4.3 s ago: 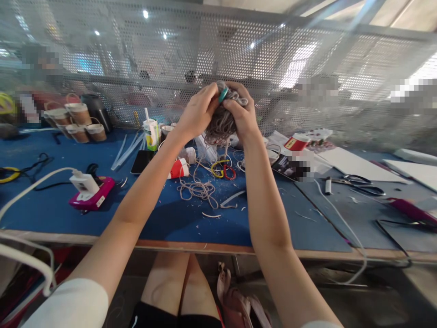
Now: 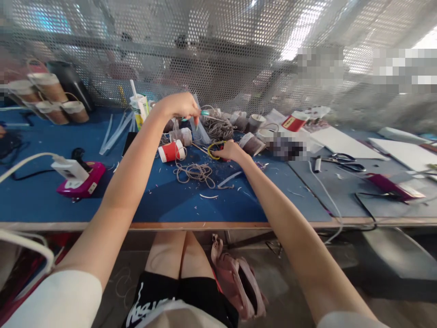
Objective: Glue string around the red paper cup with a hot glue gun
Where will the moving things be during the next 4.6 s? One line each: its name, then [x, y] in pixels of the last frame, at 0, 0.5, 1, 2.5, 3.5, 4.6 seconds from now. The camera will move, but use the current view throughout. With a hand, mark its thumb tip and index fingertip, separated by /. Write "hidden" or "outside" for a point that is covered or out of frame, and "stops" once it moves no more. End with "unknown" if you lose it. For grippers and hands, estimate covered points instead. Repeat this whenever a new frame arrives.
yellow and red scissors: [217, 150] [235, 134] [246, 133] [233, 128] hidden [233, 92]
bundle of grey string: [218, 129] [218, 129] [218, 129] [218, 129] [218, 129] [209, 118]
left hand: [200, 113]/[195, 120] [206, 83]/[207, 92] [206, 80]/[206, 91] [209, 77]/[212, 88] [200, 119]/[199, 120] [217, 98]/[208, 108]
right hand: [212, 155]/[220, 153] [225, 130]/[230, 133] [249, 116]/[236, 134] [228, 114]/[231, 130] unknown

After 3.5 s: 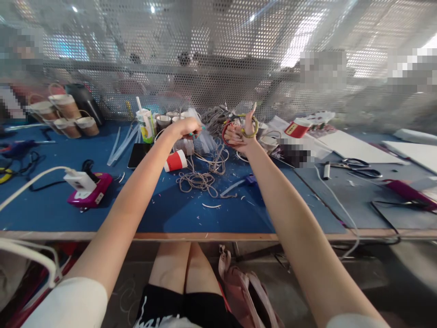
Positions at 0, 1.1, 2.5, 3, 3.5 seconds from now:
yellow and red scissors: hidden [230, 104] [239, 128] [219, 137] [223, 147]
bundle of grey string: [216, 122] [208, 129] [226, 136] [216, 127] [224, 133]
clear bag of glue sticks: [204, 138] [204, 138] [204, 138] [199, 121] [200, 123]
left hand: [200, 130]/[200, 131] [216, 110]/[207, 120] [211, 75]/[211, 87] [197, 173]/[193, 178] [193, 150]/[188, 161]

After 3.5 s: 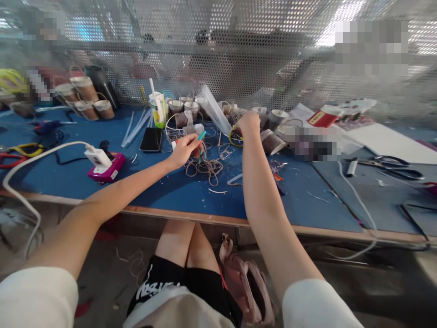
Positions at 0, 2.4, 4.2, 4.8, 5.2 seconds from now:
red paper cup: [186, 147] [203, 148] [194, 149] stops
blue hot glue gun: [278, 179] hidden [271, 173] [269, 145] [240, 151]
loose length of string: [205, 168] [220, 151] [210, 148] stops
left hand: [205, 136]/[199, 147] [208, 152]/[207, 135] [198, 152]/[192, 135] [200, 154]/[193, 141] [201, 155]/[189, 142]
right hand: [230, 119]/[233, 119] [230, 124]/[228, 128] [262, 183]/[276, 171] [256, 140]/[251, 150] [217, 146]/[221, 156]

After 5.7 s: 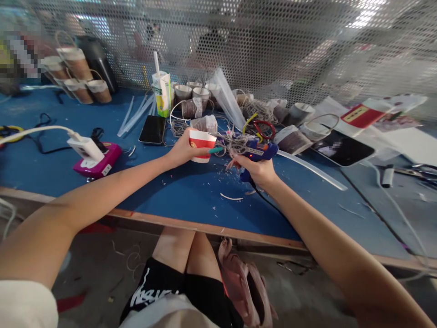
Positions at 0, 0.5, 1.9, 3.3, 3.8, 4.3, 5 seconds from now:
red paper cup: [201, 146] [202, 146] [202, 146] [199, 140] [197, 133] [203, 138] [203, 140]
blue hot glue gun: [258, 155] [256, 155] [258, 155] [259, 152] [301, 172] [292, 184] [292, 184]
left hand: [213, 152]/[199, 136] [212, 152]/[198, 135] [212, 148]/[198, 135] [210, 150]/[197, 127] [208, 146]/[190, 123] [211, 153]/[198, 128] [211, 151]/[200, 129]
right hand: [229, 153]/[236, 161] [226, 154]/[233, 156] [226, 151]/[232, 152] [229, 149]/[238, 157] [286, 176]/[318, 174] unknown

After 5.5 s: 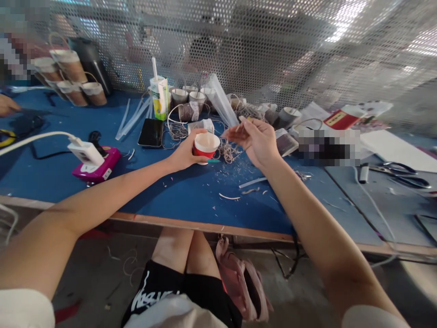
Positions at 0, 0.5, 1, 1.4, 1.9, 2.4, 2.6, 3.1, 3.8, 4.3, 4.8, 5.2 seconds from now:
loose length of string: [229, 150] [228, 152] [227, 163] stops
left hand: [209, 161]/[205, 133] [207, 155]/[202, 130] [216, 167]/[210, 163] [212, 172]/[209, 146] [204, 163]/[212, 141] [203, 164]/[216, 148] [202, 163]/[215, 147] [205, 162]/[216, 149] [204, 164]/[214, 150] stops
right hand: [240, 112]/[239, 131] [233, 129]/[242, 153] [216, 161]/[216, 172] [218, 149]/[224, 162] [216, 153]/[221, 158] [217, 150]/[222, 158] [216, 150]/[222, 159] [214, 152]/[222, 159] stops

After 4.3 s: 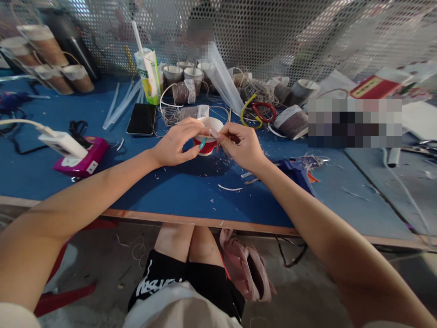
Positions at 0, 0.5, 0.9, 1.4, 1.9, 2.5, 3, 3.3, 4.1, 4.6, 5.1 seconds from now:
loose length of string: [225, 150] [225, 150] [225, 150] [225, 151] [225, 151] [225, 151] [225, 150] [225, 151] [229, 141] stops
right hand: [209, 135]/[223, 145] [208, 135]/[222, 145] [207, 134]/[222, 145] [213, 132]/[225, 145] [211, 135]/[227, 141] [212, 133]/[228, 141] [212, 134]/[227, 141] [212, 133]/[228, 141] [232, 126]/[232, 121] [208, 154]/[214, 136] [209, 152]/[217, 137]

